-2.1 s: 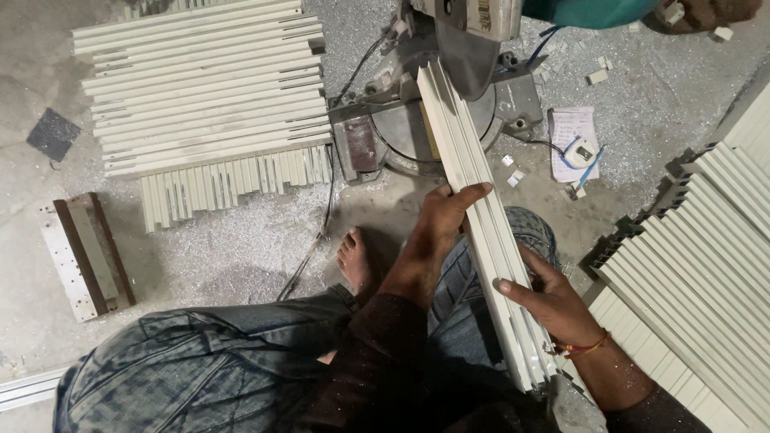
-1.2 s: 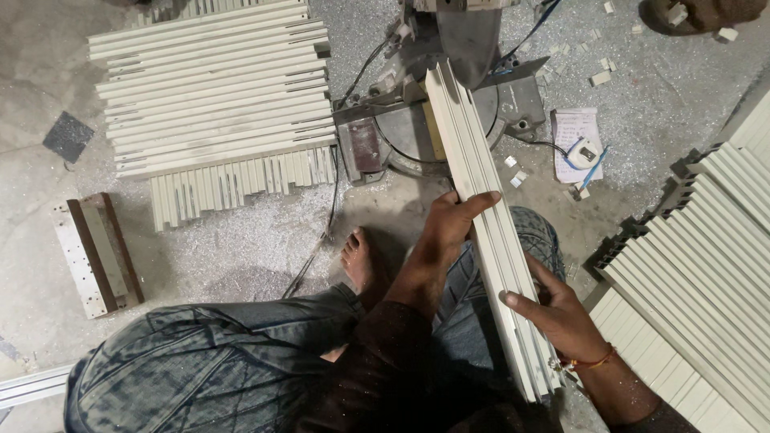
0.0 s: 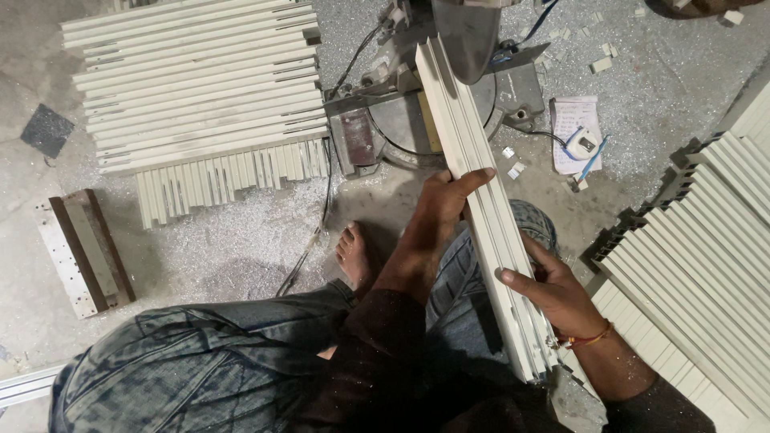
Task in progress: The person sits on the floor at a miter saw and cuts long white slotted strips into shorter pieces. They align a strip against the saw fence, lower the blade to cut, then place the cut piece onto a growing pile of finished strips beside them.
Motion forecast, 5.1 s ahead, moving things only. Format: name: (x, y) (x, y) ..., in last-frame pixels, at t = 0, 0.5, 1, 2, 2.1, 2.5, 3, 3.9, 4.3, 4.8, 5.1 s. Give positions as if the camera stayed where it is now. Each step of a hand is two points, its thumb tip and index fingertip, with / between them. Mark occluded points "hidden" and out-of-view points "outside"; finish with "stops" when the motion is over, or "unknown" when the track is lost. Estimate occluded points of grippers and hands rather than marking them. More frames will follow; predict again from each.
bundle of white slotted strips: (486, 213) (492, 232) (493, 228) (488, 204) (488, 211) (496, 226) (498, 223) (497, 203) (495, 221) (501, 228) (501, 220)
left hand: (487, 173)/(486, 175) (492, 195)/(488, 193) (493, 193)/(490, 190) (488, 168)/(486, 167) (489, 173)/(488, 175) (497, 188)/(491, 188) (501, 186)/(496, 184) (499, 166)/(494, 166) (498, 185)/(491, 186) (504, 190)/(499, 190) (506, 183)/(500, 183)
right hand: (505, 275)/(509, 236) (508, 293)/(515, 252) (510, 292)/(514, 249) (506, 270)/(510, 227) (504, 271)/(507, 228) (511, 285)/(517, 242) (514, 287)/(520, 243) (515, 269)/(520, 227) (511, 280)/(516, 238) (517, 288)/(524, 245) (519, 283)/(523, 240)

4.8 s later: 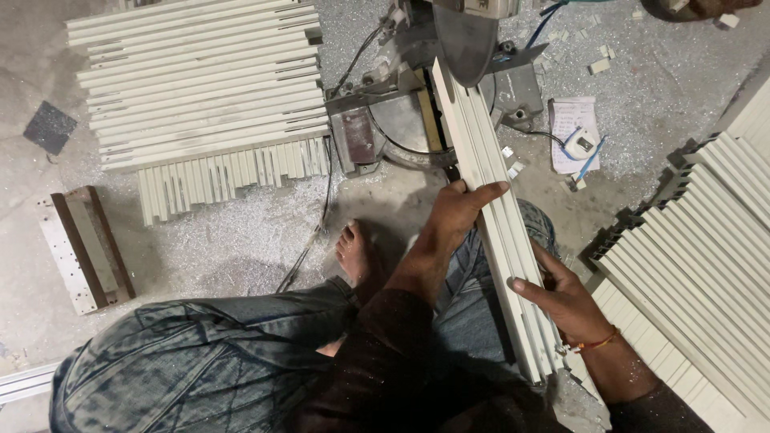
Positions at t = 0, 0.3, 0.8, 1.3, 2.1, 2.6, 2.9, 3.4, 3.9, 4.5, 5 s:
bundle of white slotted strips: (498, 224) (499, 216) (496, 197) (496, 195) (510, 222) (508, 203) (507, 195) (514, 234) (590, 298) (639, 371) (655, 349)
left hand: (501, 186)/(496, 187) (503, 179)/(498, 179) (502, 161)/(497, 163) (499, 160)/(495, 160) (514, 184)/(506, 184) (513, 165)/(504, 167) (512, 159)/(508, 157) (515, 195)/(509, 196) (606, 311)/(594, 297) (575, 298)/(552, 272) (555, 299)/(549, 274)
right hand: (515, 282)/(521, 240) (516, 277)/(520, 235) (516, 258)/(518, 217) (514, 257)/(517, 217) (527, 280)/(532, 240) (525, 263)/(531, 219) (525, 259)/(530, 215) (534, 291)/(541, 250) (579, 365)/(619, 325) (634, 388)/(654, 365) (659, 372)/(691, 353)

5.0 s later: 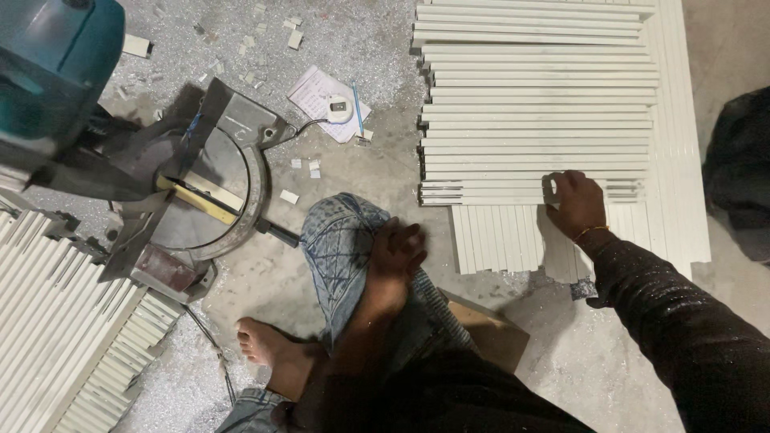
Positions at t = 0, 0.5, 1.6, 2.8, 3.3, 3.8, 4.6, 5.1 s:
bundle of white slotted strips: (532, 192) (530, 198) (502, 210) outside outside (15, 270) (27, 266) (24, 268)
left hand: (409, 242)/(399, 223) (410, 242)/(401, 220) (468, 249)/(453, 212) outside (39, 343)/outside (108, 270)/(44, 299) (120, 269)/(53, 296) (114, 270)/(48, 296)
right hand: (549, 205)/(552, 174) (545, 214)/(546, 166) (526, 245)/(525, 189) (318, 404)/(257, 371) (352, 306)/(335, 279) (374, 282)/(361, 267) stops

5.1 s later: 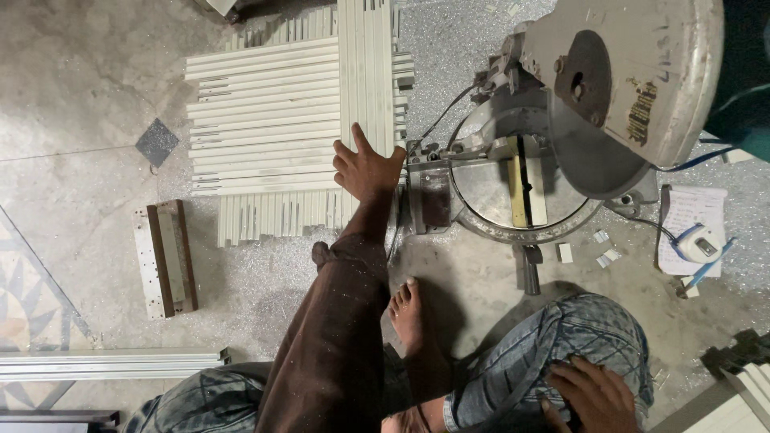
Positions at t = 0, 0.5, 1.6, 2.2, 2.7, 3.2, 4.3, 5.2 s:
bundle of white slotted strips: (367, 96) (370, 114) stops
bundle of white strips: hidden hidden outside outside outside (580, 418) (584, 397) (581, 370)
left hand: (398, 156)/(349, 125) (336, 116)/(284, 101) (407, 280)/(398, 276) (414, 281)/(405, 282) (559, 360)/(535, 296) (503, 294)/(496, 269) (577, 315)/(579, 311) (585, 329)/(578, 317)
right hand: (547, 403)/(553, 379) (551, 406)/(559, 383) outside outside outside outside/(605, 407) outside/(605, 395) outside/(601, 373)

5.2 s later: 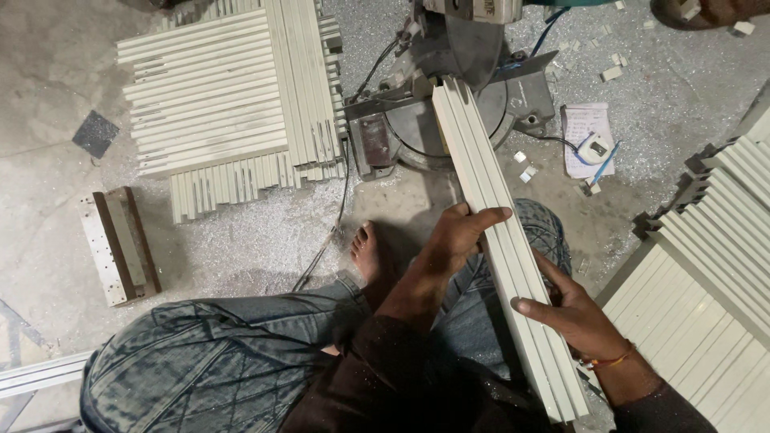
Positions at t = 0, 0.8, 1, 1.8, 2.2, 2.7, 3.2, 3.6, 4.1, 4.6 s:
bundle of white strips: (508, 250) (506, 222) (505, 214) (505, 217) (505, 230) (504, 223) (504, 214) (503, 209) (504, 216) (509, 230)
left hand: (504, 211)/(502, 212) (495, 177)/(499, 179) (494, 168)/(494, 176) (494, 171)/(491, 179) (499, 187)/(497, 190) (498, 183)/(499, 185) (499, 175)/(497, 178) (500, 168)/(498, 173) (498, 176)/(498, 179) (505, 194)/(501, 194)
right hand: (520, 302)/(525, 251) (516, 268)/(524, 224) (514, 258)/(521, 214) (515, 258)/(520, 215) (513, 272)/(521, 229) (514, 270)/(521, 226) (514, 262)/(522, 219) (516, 259)/(521, 214) (515, 259)/(520, 217) (521, 274)/(524, 233)

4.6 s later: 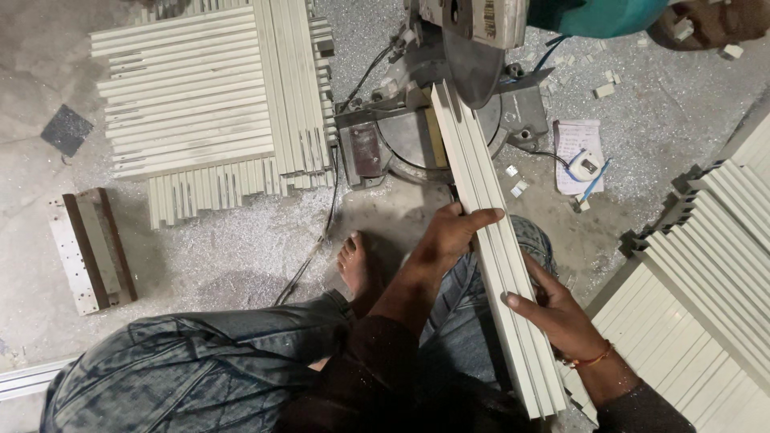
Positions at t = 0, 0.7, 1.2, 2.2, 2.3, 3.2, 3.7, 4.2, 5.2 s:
bundle of white strips: (498, 249) (496, 231) (495, 215) (501, 243) (501, 239) (498, 218) (501, 241) (506, 247) (502, 222)
left hand: (496, 213)/(492, 211) (494, 198)/(491, 196) (492, 178)/(492, 177) (502, 208)/(496, 206) (503, 206)/(497, 203) (500, 182)/(499, 181) (503, 205)/(498, 205) (506, 209)/(500, 207) (501, 183)/(498, 184)
right hand: (509, 296)/(513, 252) (507, 282)/(512, 238) (506, 262)/(510, 216) (511, 292)/(517, 246) (512, 290)/(517, 244) (511, 269)/(517, 221) (514, 287)/(520, 243) (517, 291)/(524, 245) (514, 264)/(517, 220)

